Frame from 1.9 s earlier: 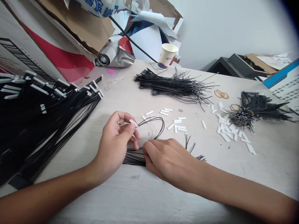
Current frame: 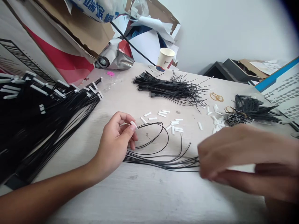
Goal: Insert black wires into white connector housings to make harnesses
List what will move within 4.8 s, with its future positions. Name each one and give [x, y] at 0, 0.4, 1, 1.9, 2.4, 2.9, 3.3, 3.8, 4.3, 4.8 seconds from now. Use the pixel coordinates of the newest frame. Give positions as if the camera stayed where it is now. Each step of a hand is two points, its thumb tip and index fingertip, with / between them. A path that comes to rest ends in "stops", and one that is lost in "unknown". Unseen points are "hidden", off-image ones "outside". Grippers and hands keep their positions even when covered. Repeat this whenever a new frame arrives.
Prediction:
white connector housing: [134, 124] [133, 124] [128, 115] [131, 119] [134, 121] [137, 125] [141, 128] stops
black wire harness: [156, 157] [157, 165] [145, 135] [152, 149] [157, 153] [157, 154] [158, 155] [156, 155] [154, 156] [153, 156]
left hand: [136, 124]/[133, 124] [135, 124]/[133, 124] [131, 116]/[129, 114] [134, 119]/[130, 117] [137, 120]/[134, 119] [141, 124]/[138, 123] [145, 128]/[144, 126] stops

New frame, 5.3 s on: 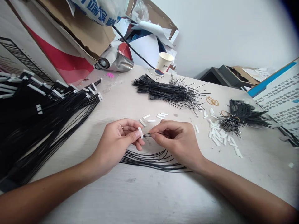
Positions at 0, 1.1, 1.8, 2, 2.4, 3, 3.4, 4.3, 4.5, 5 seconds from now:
white connector housing: [141, 133] [141, 133] [141, 132] [142, 134] [142, 134] [142, 135] [132, 126] stops
black wire harness: [152, 159] [152, 160] [153, 160] [153, 160] [153, 160] [153, 161] [148, 157] [138, 157] [139, 156] [153, 154]
left hand: [144, 132]/[143, 129] [144, 133]/[144, 130] [144, 132]/[143, 129] [145, 133]/[143, 130] [145, 133]/[144, 131] [145, 133]/[143, 132] [137, 125]/[132, 124] stops
right hand: [154, 135]/[150, 135] [156, 136]/[151, 138] [149, 137]/[150, 137] [149, 137]/[150, 137] [151, 138]/[151, 138] [148, 137]/[148, 138] [159, 144]/[154, 148] [150, 158]/[147, 162] [153, 154]/[149, 160] [228, 156]/[237, 181]

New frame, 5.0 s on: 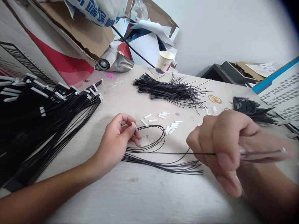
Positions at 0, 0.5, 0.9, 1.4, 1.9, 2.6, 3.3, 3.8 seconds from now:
white connector housing: [135, 126] [136, 128] [138, 130] [140, 132] [141, 133] [141, 134] [143, 136] [143, 136]
black wire harness: [154, 154] [155, 155] [156, 157] [155, 158] [155, 158] [154, 158] [153, 161] [154, 163]
left hand: [137, 125]/[134, 124] [139, 126]/[137, 125] [142, 129]/[139, 127] [143, 131]/[142, 130] [143, 131]/[143, 131] [144, 131]/[143, 131] [146, 134]/[146, 133] [145, 135]/[144, 134]

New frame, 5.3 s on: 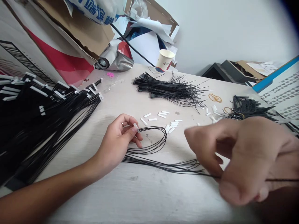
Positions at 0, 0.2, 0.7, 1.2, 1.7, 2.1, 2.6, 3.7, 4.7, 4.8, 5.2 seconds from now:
white connector housing: [136, 128] [137, 128] [137, 130] [140, 133] [141, 133] [142, 134] [142, 134] [143, 136] [135, 128] stops
black wire harness: [154, 154] [153, 154] [153, 156] [155, 157] [154, 157] [154, 157] [153, 157] [153, 161] [135, 156] [134, 156] [139, 156]
left hand: [139, 127]/[137, 126] [139, 127]/[137, 126] [140, 127]/[138, 127] [143, 131]/[143, 130] [144, 131]/[144, 130] [144, 131]/[145, 130] [145, 131]/[145, 131] [146, 134]/[145, 134] [138, 126]/[135, 126] [138, 126]/[135, 126] [140, 128]/[138, 127]

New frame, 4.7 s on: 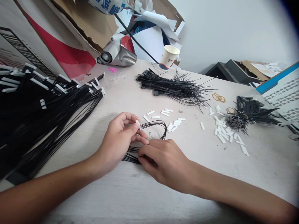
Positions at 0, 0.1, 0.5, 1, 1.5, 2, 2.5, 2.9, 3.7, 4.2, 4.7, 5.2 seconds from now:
white connector housing: [139, 125] [139, 125] [140, 127] [142, 127] [141, 127] [142, 128] [141, 127] [141, 127] [143, 129] [144, 130] [144, 131] [148, 136]
black wire harness: [137, 153] [137, 153] [142, 153] [154, 150] [156, 150] [153, 150] [156, 152] [156, 151] [157, 152] [156, 153] [156, 154] [156, 159]
left hand: [141, 123]/[139, 122] [141, 122]/[139, 123] [143, 124]/[141, 124] [144, 125]/[143, 125] [145, 125]/[143, 125] [143, 125]/[143, 124] [144, 125]/[142, 124] [143, 124]/[142, 124] [145, 127]/[145, 127] [145, 128]/[145, 127] [146, 129]/[146, 129] [150, 133]/[149, 134]
right hand: [142, 156]/[144, 161] [142, 156]/[143, 160] [155, 157]/[155, 163] [176, 162]/[172, 171] [182, 159]/[176, 173] [169, 161]/[158, 166] [231, 180]/[223, 206] [242, 140]/[234, 137] [163, 129]/[160, 135] [163, 130]/[159, 137] [162, 131]/[157, 136] [159, 134]/[156, 138]

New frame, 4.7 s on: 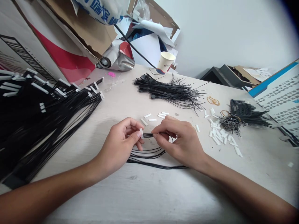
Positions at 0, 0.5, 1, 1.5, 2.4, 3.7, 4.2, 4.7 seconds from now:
white connector housing: [142, 134] [145, 139] [143, 138] [140, 132] [140, 133] stops
black wire harness: [152, 156] [153, 161] [151, 162] [146, 155] [140, 157] [152, 158] [153, 158] [151, 160]
left hand: [144, 132]/[143, 131] [147, 136]/[146, 137] [147, 136]/[145, 136] [143, 129]/[141, 129] stops
right hand: [159, 134]/[154, 139] [156, 137]/[152, 141] [153, 137]/[151, 142] [157, 164]/[154, 169] [152, 161]/[148, 166] [229, 207]/[215, 180] unknown

